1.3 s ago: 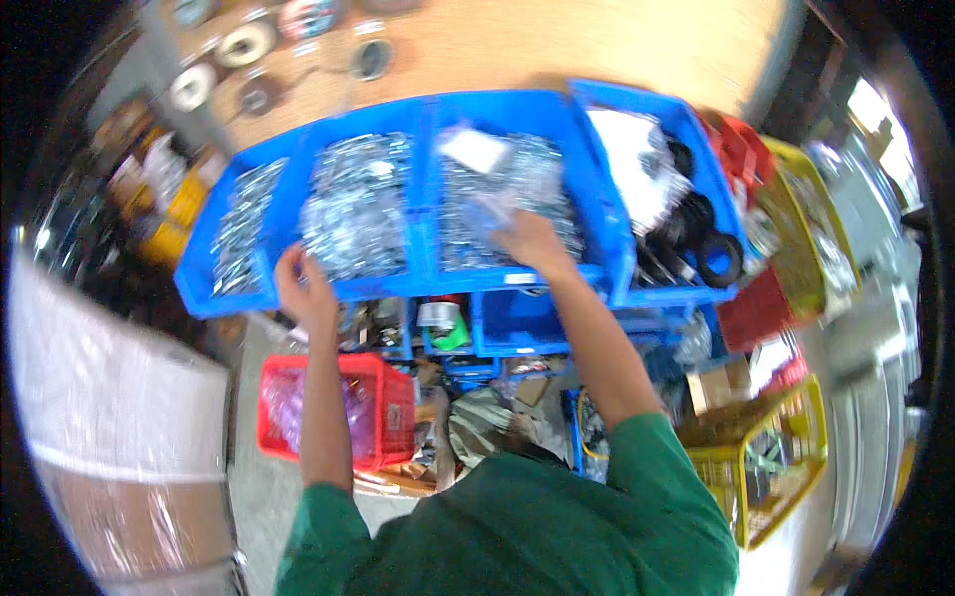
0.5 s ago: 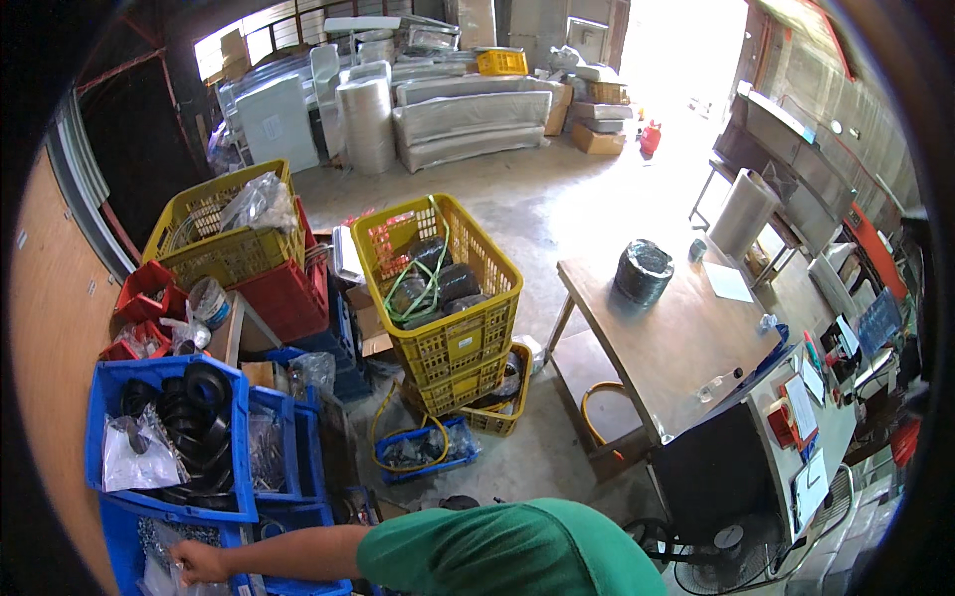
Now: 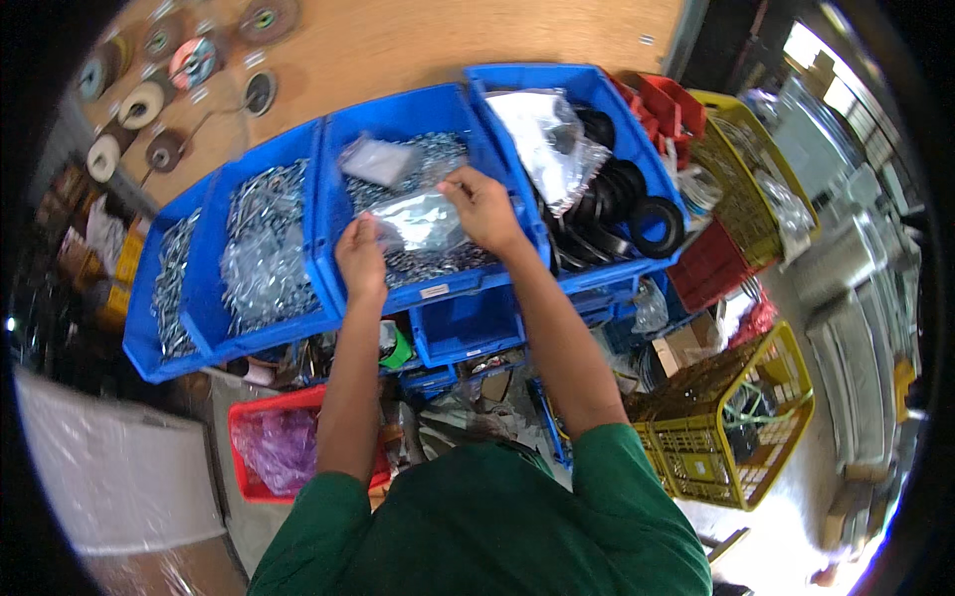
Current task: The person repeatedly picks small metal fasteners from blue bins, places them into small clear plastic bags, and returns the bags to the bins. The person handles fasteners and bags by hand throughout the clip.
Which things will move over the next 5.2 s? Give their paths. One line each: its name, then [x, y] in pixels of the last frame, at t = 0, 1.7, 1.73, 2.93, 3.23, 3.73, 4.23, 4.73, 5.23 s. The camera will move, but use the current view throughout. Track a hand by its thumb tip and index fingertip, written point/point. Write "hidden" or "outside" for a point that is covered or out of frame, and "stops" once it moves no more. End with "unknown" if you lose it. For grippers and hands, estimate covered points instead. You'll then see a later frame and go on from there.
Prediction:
small clear zip bag: [418, 222] [393, 252] [393, 253] [396, 267] [356, 256] [384, 291] [389, 352] [401, 387] [402, 418]
handful of small steel nuts: hidden hidden hidden hidden hidden hidden [447, 206] [455, 211] [423, 416]
left hand: [362, 216]/[374, 219] [394, 230]/[392, 244] [395, 231]/[393, 245] [377, 275]/[369, 288] [350, 272]/[337, 288] [377, 323]/[374, 337] [385, 367]/[383, 380] [387, 385]/[386, 401] [397, 416]/[398, 428]
right hand: [435, 192]/[442, 195] [402, 253]/[400, 253] [404, 253]/[401, 255] [422, 253]/[429, 255] [404, 233]/[401, 217] [431, 263]/[441, 248] [434, 209]/[442, 208] [445, 198]/[433, 205] [410, 407]/[415, 421]

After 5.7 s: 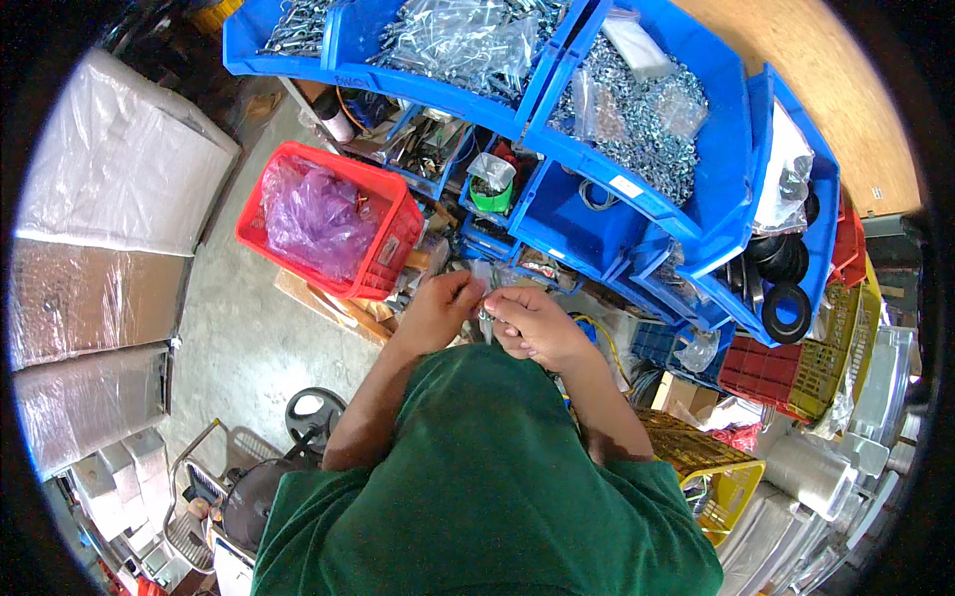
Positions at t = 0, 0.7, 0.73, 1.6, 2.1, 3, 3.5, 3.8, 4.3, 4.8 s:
small clear zip bag: [480, 295] [481, 318] [481, 318] [485, 296] [419, 279] [300, 123] [290, 109] [288, 114] [299, 178] [321, 210]
handful of small steel nuts: [488, 313] [505, 310] [504, 310] hidden hidden [365, 213] [370, 183] [353, 199] [391, 256] [382, 263]
left hand: [482, 285]/[471, 297] [480, 302]/[472, 317] [481, 302]/[473, 318] [479, 302]/[476, 318] [404, 273]/[411, 283] [196, 58]/[195, 95] [186, 47]/[184, 94] [185, 53]/[191, 96] [208, 122]/[230, 133] [233, 166]/[254, 160]
right hand: [489, 300]/[485, 314] [485, 315]/[491, 307] [485, 316]/[491, 308] [487, 316]/[497, 298] [652, 120]/[654, 123] [415, 165]/[356, 172] [415, 163]/[380, 155] [368, 191]/[347, 173] [410, 188]/[362, 213] [393, 249]/[372, 230]

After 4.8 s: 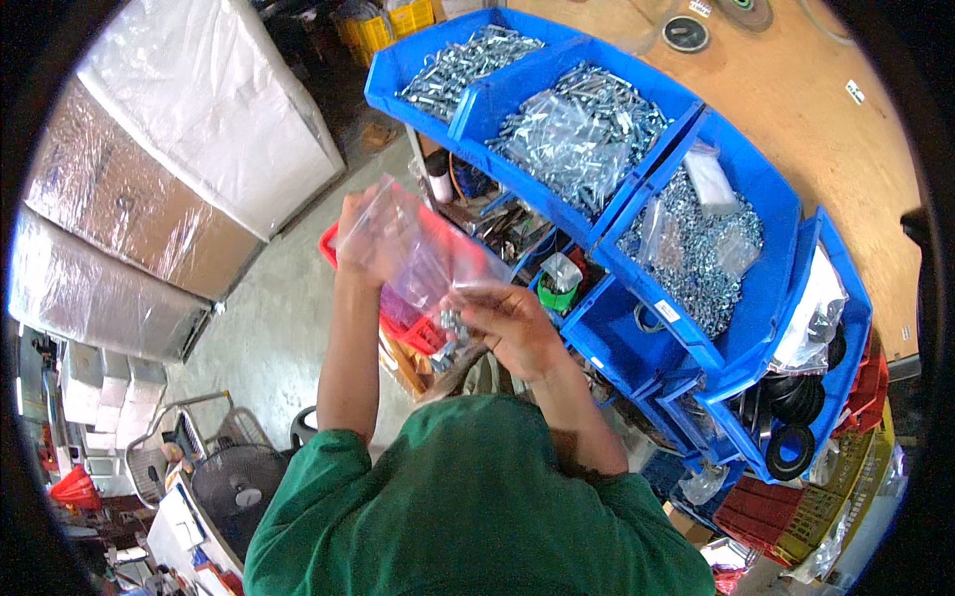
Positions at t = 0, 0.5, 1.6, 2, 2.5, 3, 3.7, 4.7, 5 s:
small clear zip bag: [418, 261] [492, 206] [427, 281] [425, 296] [427, 305] [408, 315] [391, 310] [444, 329] [440, 330]
handful of small steel nuts: [451, 322] [483, 276] hidden hidden hidden hidden hidden hidden hidden
few straight steel bolts: hidden hidden hidden hidden hidden hidden [551, 62] [453, 334] [459, 337]
left hand: [358, 193]/[378, 196] [490, 302]/[480, 266] [373, 275]/[388, 286] [389, 295]/[384, 309] [401, 310]/[396, 316] [393, 318]/[398, 325] [386, 312]/[387, 314] [438, 337]/[432, 320] [436, 342]/[432, 325]
right hand: [464, 314]/[452, 293] [515, 259]/[501, 242] [476, 275]/[467, 278] [455, 286]/[448, 292] [456, 284]/[464, 278] [596, 108]/[595, 90] [548, 73]/[558, 86] [455, 343]/[450, 330] [460, 345]/[470, 339]

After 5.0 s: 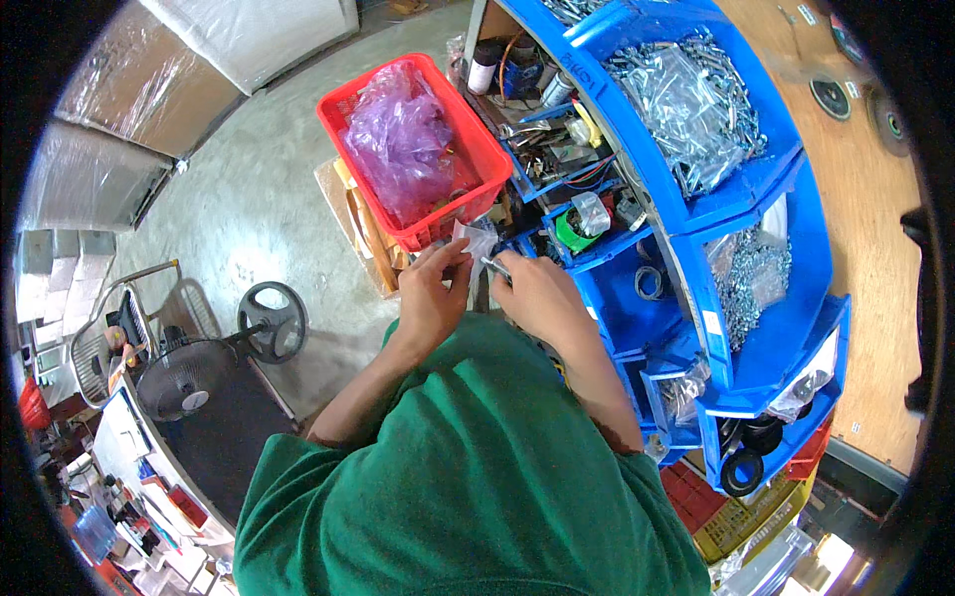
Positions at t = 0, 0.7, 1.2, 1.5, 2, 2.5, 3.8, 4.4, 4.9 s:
small clear zip bag: [473, 250] [468, 246] [476, 252] [465, 243] [476, 239] [431, 227] [342, 227] [361, 212] [363, 211]
left hand: [465, 264]/[464, 242] [456, 254]/[451, 229] [460, 267]/[456, 234] [465, 268]/[461, 237] [463, 265]/[460, 237] [425, 236]/[420, 217] [332, 231]/[327, 216] [350, 216]/[348, 197] [355, 213]/[351, 195]
right hand: [498, 278]/[507, 271] [498, 271]/[494, 272] [484, 273]/[489, 260] [476, 264]/[484, 271] [472, 268]/[480, 243] [433, 222]/[446, 195] outside outside outside

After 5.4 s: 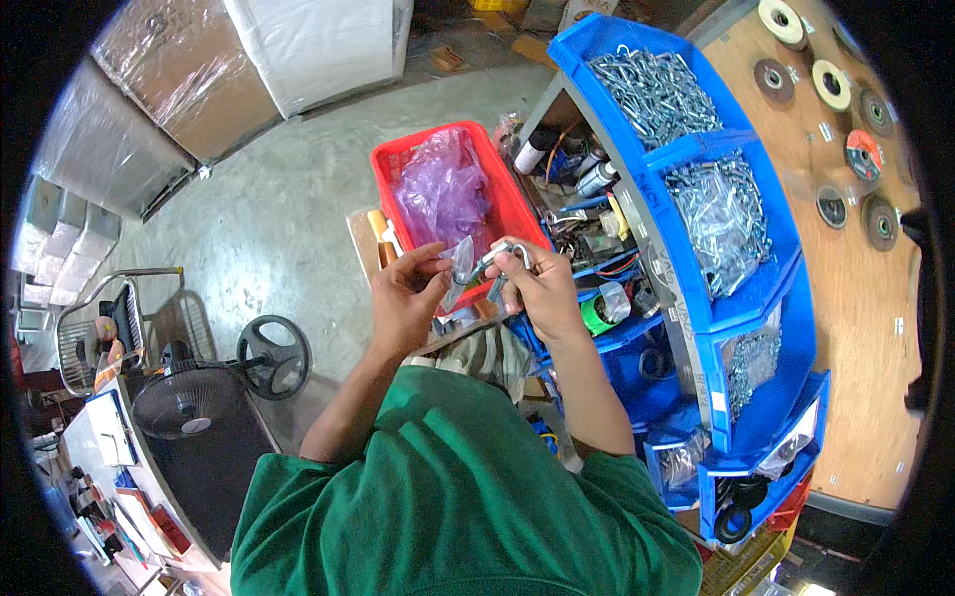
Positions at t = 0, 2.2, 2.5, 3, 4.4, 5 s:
small clear zip bag: [457, 268] [445, 322] [455, 319] [448, 318] [739, 197] [724, 221]
few steel hook bolts: [495, 262] [464, 333] [482, 329] [455, 323] hidden hidden
left hand: [445, 274]/[440, 247] [432, 318]/[435, 297] [443, 317]/[444, 297] [438, 316]/[441, 295] [443, 328]/[451, 324] [520, 349]/[528, 348]
right hand: [500, 254]/[491, 250] [455, 339]/[454, 325] [477, 323]/[468, 314] [451, 333]/[456, 314] [758, 195]/[753, 194] [755, 215]/[757, 207]

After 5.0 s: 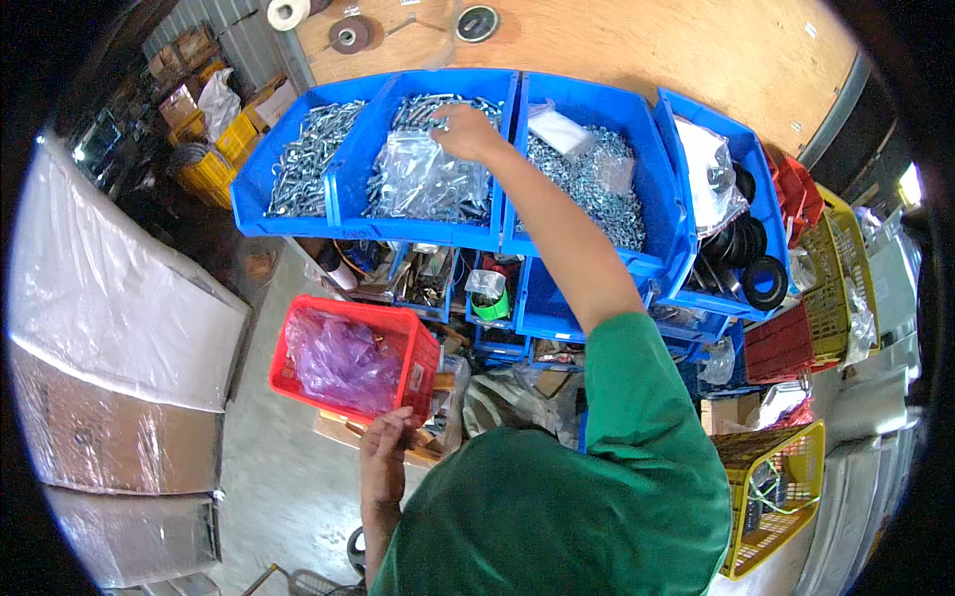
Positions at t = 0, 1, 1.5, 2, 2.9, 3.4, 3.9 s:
small clear zip bag: hidden [573, 245] [541, 285] [490, 327] [472, 334] [469, 348] [476, 352]
left hand: [391, 422]/[404, 412] [545, 280]/[544, 265] [527, 286]/[528, 287] [451, 338]/[461, 328] [477, 331]/[476, 342] [482, 331]/[476, 353] [485, 356]/[479, 384]
right hand: [430, 130]/[430, 121] [598, 243]/[582, 235] [610, 295]/[614, 281] [541, 305]/[506, 313] [499, 353]/[493, 319] [493, 363]/[496, 344] [493, 366]/[496, 359]

